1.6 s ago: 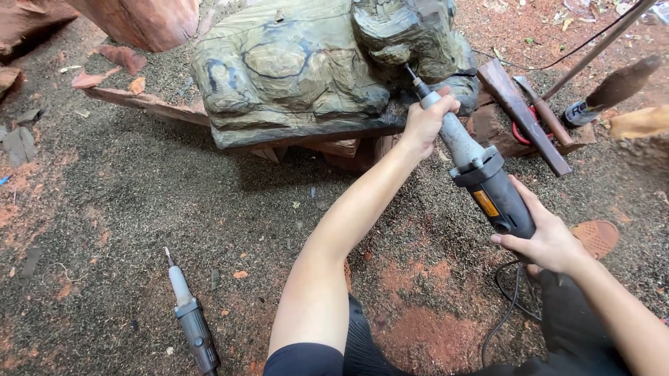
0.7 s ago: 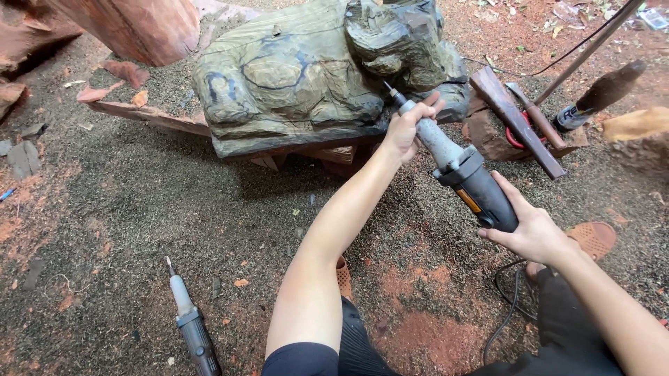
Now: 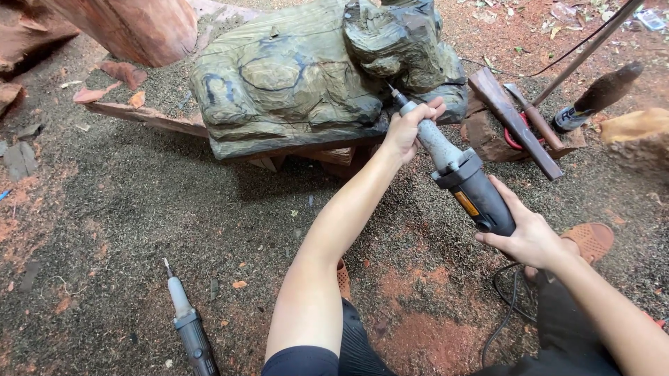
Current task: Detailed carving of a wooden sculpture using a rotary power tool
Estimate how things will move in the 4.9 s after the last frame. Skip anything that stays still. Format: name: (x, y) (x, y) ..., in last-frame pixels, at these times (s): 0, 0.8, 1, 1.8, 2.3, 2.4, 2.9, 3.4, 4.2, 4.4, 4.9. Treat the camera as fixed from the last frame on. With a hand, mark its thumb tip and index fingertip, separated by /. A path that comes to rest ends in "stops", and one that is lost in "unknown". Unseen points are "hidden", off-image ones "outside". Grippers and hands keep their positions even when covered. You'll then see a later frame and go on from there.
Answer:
left hand: (430, 113)/(437, 101) (428, 116)/(439, 105) (430, 116)/(440, 105) (433, 120)/(445, 110) (430, 118)/(437, 119) (430, 118)/(437, 117) (427, 115)/(437, 108) (424, 109)/(430, 106) (421, 111)/(425, 109) (421, 111)/(431, 106) (420, 109)/(424, 106)

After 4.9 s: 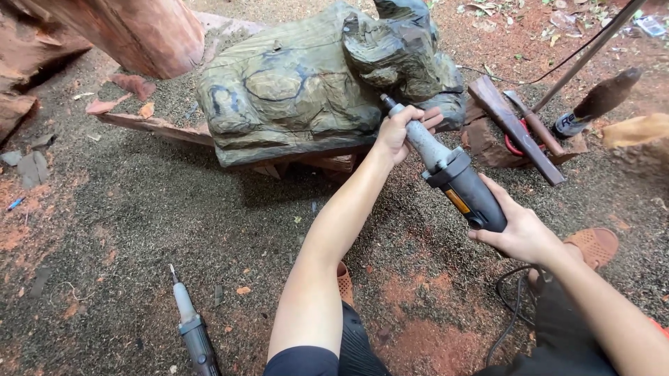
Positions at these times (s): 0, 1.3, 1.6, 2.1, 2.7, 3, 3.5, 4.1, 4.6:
left hand: (418, 114)/(422, 111) (425, 121)/(437, 110) (427, 121)/(438, 109) (417, 115)/(422, 109) (423, 112)/(428, 109) (426, 110)/(434, 104) (427, 113)/(435, 112) stops
right hand: (475, 235)/(483, 174) (478, 245)/(488, 183) (480, 245)/(489, 182) (470, 238)/(480, 176) (478, 240)/(488, 177) (478, 242)/(488, 178) (484, 244)/(492, 177) stops

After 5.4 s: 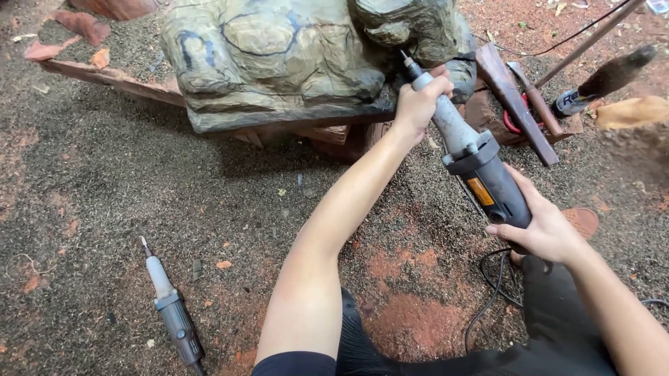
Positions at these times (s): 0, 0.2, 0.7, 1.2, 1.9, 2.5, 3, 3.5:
large grey and black rotary die grinder with orange label: (471, 154) (473, 154) (474, 155) (475, 157) (480, 148) (486, 144) (479, 148) (480, 151)
left hand: (447, 86)/(450, 79) (449, 86)/(453, 87) (451, 87)/(452, 92) (455, 90)/(457, 93) (455, 83)/(456, 93) (440, 87)/(442, 96) (449, 78)/(450, 88) (455, 81)/(455, 89)

